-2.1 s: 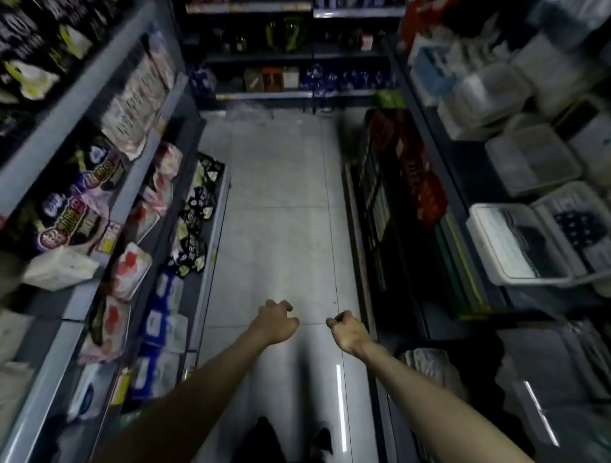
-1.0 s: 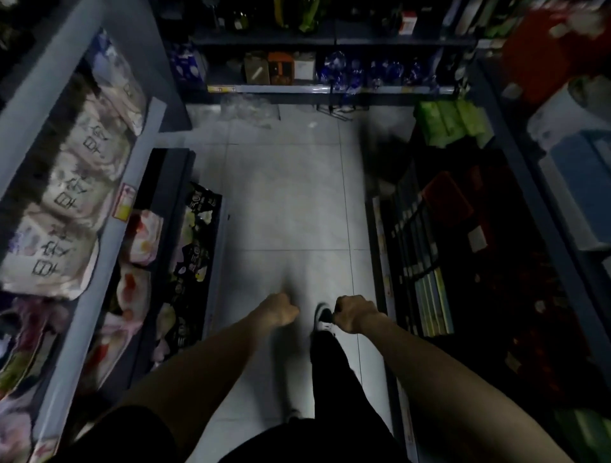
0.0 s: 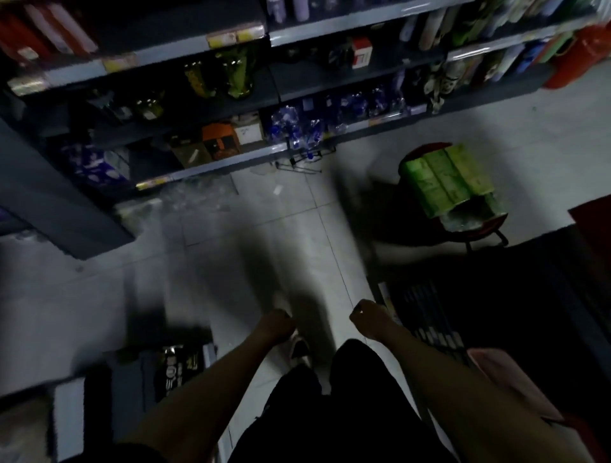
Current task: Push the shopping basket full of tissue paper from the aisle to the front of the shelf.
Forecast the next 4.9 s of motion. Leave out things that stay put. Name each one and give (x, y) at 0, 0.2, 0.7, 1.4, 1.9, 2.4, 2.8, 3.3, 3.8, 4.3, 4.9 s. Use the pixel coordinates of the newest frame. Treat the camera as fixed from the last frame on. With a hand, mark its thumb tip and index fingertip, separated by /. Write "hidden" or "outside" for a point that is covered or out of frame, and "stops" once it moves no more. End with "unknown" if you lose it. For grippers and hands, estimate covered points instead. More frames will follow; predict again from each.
red shopping basket: (453, 194) (453, 194) (453, 194) (453, 194) (447, 189) (426, 206) (424, 206) (431, 174) (422, 166) (361, 213) (297, 285)
long green tissue pack: (447, 176) (447, 176) (447, 176) (447, 176) (447, 176) (437, 183) (434, 181) (451, 141) (449, 125) (384, 182) (320, 277)
long green tissue pack: (427, 187) (427, 187) (427, 187) (427, 187) (427, 187) (414, 194) (412, 192) (417, 149) (410, 125) (353, 163) (310, 239)
left hand: (293, 321)/(288, 322) (313, 261)/(304, 268) (382, 163)/(372, 171) (434, 118)/(429, 126) (457, 134)/(448, 140) (437, 153)/(434, 145) (433, 145)/(428, 147) (452, 101)/(447, 105) (468, 89)/(467, 84) (432, 167)/(435, 165) (393, 284)/(396, 283)
right hand: (354, 315)/(359, 316) (370, 263)/(373, 267) (421, 186)/(417, 193) (487, 172)/(473, 179) (486, 201)/(492, 217) (473, 226)/(484, 243) (472, 230)/(481, 247) (486, 193)/(492, 223) (465, 186)/(458, 223) (337, 243)/(313, 267) (231, 303)/(191, 308)

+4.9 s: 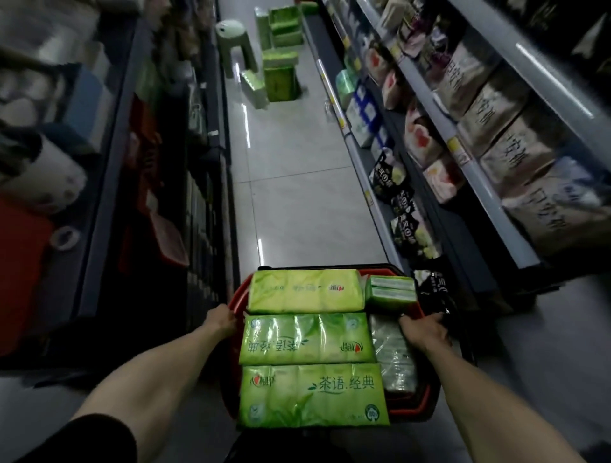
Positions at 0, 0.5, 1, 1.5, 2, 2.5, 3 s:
red shopping basket: (329, 346) (297, 228) (277, 127) (264, 61) (252, 13) outside outside
long green tissue pack: (307, 338) (282, 233) (265, 134) (255, 69) (245, 21) outside outside
long green tissue pack: (312, 395) (289, 275) (275, 163) (264, 92) (250, 40) (251, 5) outside
left hand: (233, 322)/(229, 325) (224, 215)/(218, 226) (216, 119)/(209, 135) (214, 56)/(209, 71) (207, 10)/(202, 26) outside outside
right hand: (401, 317)/(441, 319) (358, 209)/(390, 209) (324, 112)/(350, 113) (306, 50)/(328, 53) (288, 4)/(308, 7) outside outside

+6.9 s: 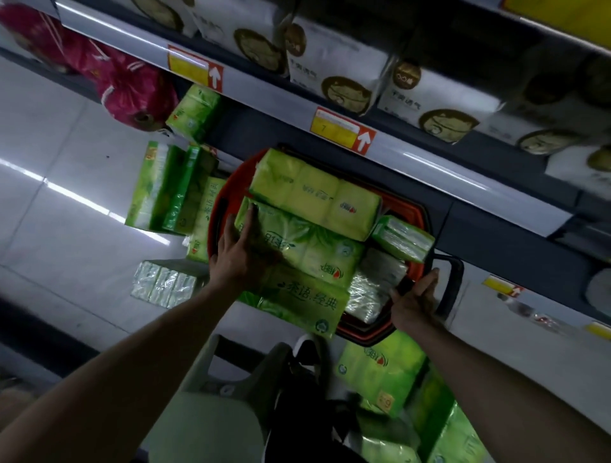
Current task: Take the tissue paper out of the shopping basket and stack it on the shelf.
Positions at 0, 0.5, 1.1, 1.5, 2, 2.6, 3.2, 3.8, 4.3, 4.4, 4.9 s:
long green tissue pack: hidden (300, 243) (295, 242) (295, 242) (295, 242) (295, 242) (295, 242) (296, 235) (288, 261) (290, 263) (237, 243)
long green tissue pack: hidden (293, 297) (280, 296) stops

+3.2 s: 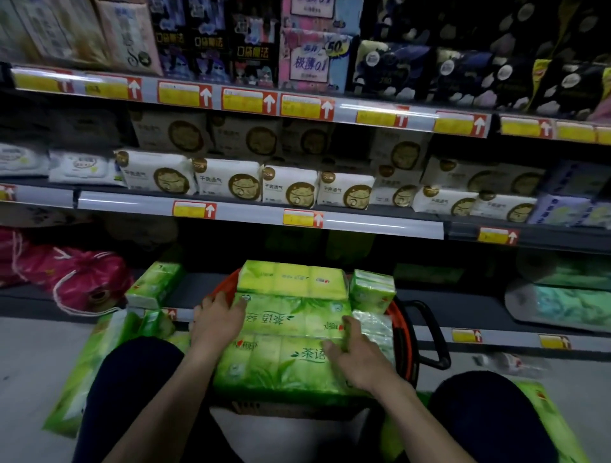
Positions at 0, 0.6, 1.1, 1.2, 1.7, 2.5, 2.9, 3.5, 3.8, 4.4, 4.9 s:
long green tissue pack: (291, 317) (290, 319) (296, 329) (300, 325) (255, 303) (180, 290) (193, 282) (189, 279) (185, 272) (189, 280) (189, 280)
long green tissue pack: (289, 366) (289, 366) (289, 366) (289, 366) (289, 366) (289, 366) (289, 366) (289, 366) (289, 366) (289, 366) (306, 387)
left hand: (243, 298)/(227, 294) (238, 321)/(233, 322) (253, 324)/(246, 325) (255, 321)/(252, 321) (202, 285)/(213, 292) (153, 292)/(155, 297) (176, 288)/(177, 294) (165, 296)/(168, 297) (159, 282)/(168, 282) (251, 331)/(251, 316) (272, 443)/(282, 349)
right hand: (321, 337)/(342, 312) (330, 325)/(337, 329) (332, 325)/(346, 319) (336, 315)/(352, 305) (301, 280)/(301, 284) (145, 299)/(164, 296) (176, 296)/(190, 297) (184, 294)/(190, 296) (181, 276)/(180, 278) (281, 328)/(275, 330) (300, 384)/(300, 350)

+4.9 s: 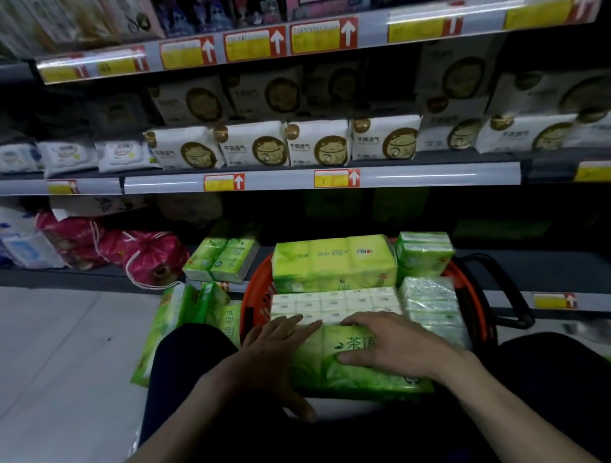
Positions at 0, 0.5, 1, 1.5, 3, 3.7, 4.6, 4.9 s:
long green tissue pack: (348, 359) (347, 345) (340, 304) (295, 307) (209, 244) (200, 246) stops
left hand: (312, 416)/(320, 320) (296, 356)/(325, 279) (303, 301)/(278, 233) (298, 345)/(280, 299) (188, 253)/(186, 254) (162, 252)/(166, 253) outside/(113, 427) outside/(161, 389)
right hand: (337, 358)/(340, 321) (343, 323)/(349, 314) (355, 291)/(354, 301) (319, 340)/(310, 318) (198, 255)/(211, 252) (189, 259)/(191, 252) (120, 435)/(134, 414) (137, 421)/(149, 391)

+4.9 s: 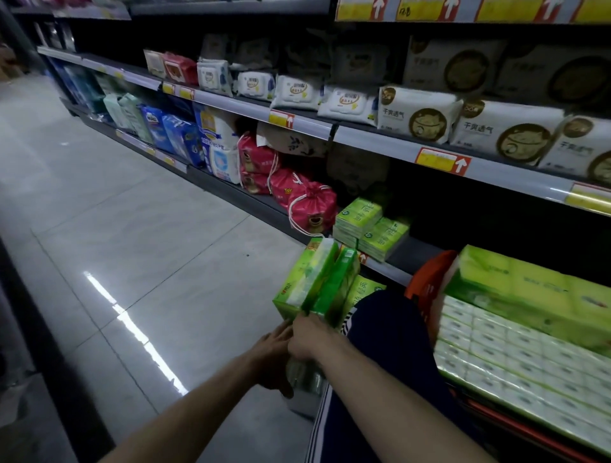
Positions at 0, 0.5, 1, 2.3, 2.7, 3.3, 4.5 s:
white and green pocket tissue multipack: (307, 380) (266, 366) (212, 303) (482, 203) outside outside outside
left hand: (296, 398)/(314, 324) (255, 384)/(261, 324) (179, 310)/(188, 251) (598, 224)/outside outside outside outside
right hand: (296, 341)/(303, 320) (288, 373)/(282, 314) (248, 340)/(267, 282) outside outside outside outside

